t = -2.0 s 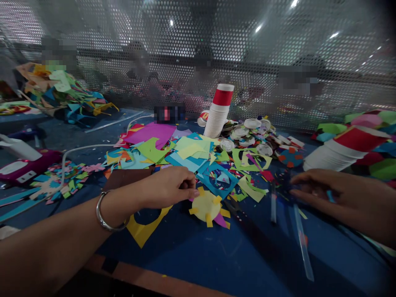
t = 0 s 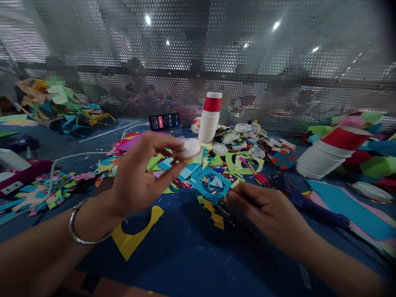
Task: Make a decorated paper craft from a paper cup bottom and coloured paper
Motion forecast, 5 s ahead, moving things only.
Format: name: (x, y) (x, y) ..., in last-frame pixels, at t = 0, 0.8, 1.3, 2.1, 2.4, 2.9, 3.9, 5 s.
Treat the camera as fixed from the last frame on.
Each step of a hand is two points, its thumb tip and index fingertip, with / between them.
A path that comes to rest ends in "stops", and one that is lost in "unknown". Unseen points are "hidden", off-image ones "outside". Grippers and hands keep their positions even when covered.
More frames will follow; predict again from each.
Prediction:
paper cup bottom decorated with yellow and purple paper: (187, 149) (221, 189) (205, 200) (206, 216) stops
left hand: (183, 167)/(184, 148) (199, 189)/(211, 181) (191, 194)/(202, 186) (191, 186)/(193, 188) (190, 185)/(197, 180) (216, 193)/(222, 189) (213, 192)/(213, 192) (219, 196)/(228, 181)
right hand: (229, 193)/(237, 210) (235, 182)/(240, 201) (215, 210)/(224, 224) unknown

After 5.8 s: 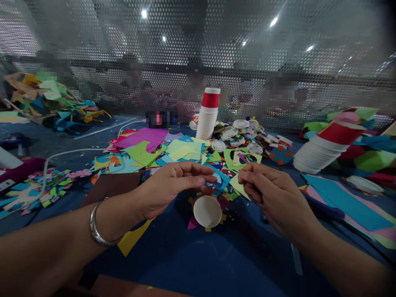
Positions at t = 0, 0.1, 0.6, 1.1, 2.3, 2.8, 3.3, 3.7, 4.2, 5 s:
paper cup bottom decorated with yellow and purple paper: (207, 211) (207, 211) (207, 211) (207, 211) (207, 211) (207, 211) (202, 228) (206, 228) (200, 229) (201, 229)
translucent pen with black tip: (265, 206) (265, 206) (265, 206) (265, 206) (265, 206) (265, 206) (258, 196) (251, 184) (257, 183) (226, 212)
left hand: (209, 181)/(214, 174) (210, 182)/(215, 175) (208, 195)/(211, 175) (211, 185)/(210, 183) (210, 179)/(205, 191) (199, 176)/(196, 175) (202, 259)/(215, 210) (211, 256)/(209, 210) (215, 264)/(201, 214) (201, 254)/(201, 216)
right hand: (238, 169)/(243, 186) (238, 168)/(243, 185) (269, 152)/(272, 163) (230, 177)/(230, 187) (239, 177)/(247, 192) (269, 195)/(259, 199) unknown

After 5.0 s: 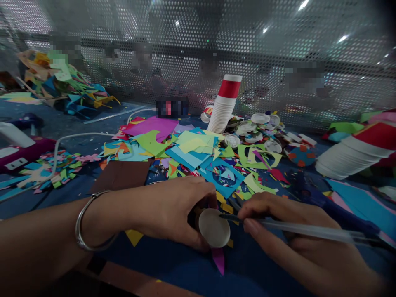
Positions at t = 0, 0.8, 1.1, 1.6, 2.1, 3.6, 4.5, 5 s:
translucent pen with black tip: (300, 229) (276, 234) (277, 229) (278, 226) (281, 229) (277, 215) (272, 219) (273, 220)
right hand: (249, 222)/(243, 224) (237, 218)/(230, 219) (237, 219)/(232, 221) (240, 218)/(235, 225) (245, 220)/(240, 223) (245, 212)/(243, 229) (242, 213)/(238, 227) (240, 214)/(238, 229)

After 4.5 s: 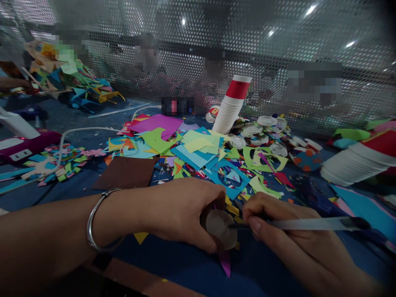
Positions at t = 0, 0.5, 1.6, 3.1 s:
left hand: (224, 257)/(222, 219) (230, 258)/(222, 219) (224, 258)/(221, 220) (229, 263)/(221, 221)
right hand: (253, 216)/(248, 230) (251, 217)/(247, 231) (252, 218)/(251, 232) (247, 223)/(246, 241)

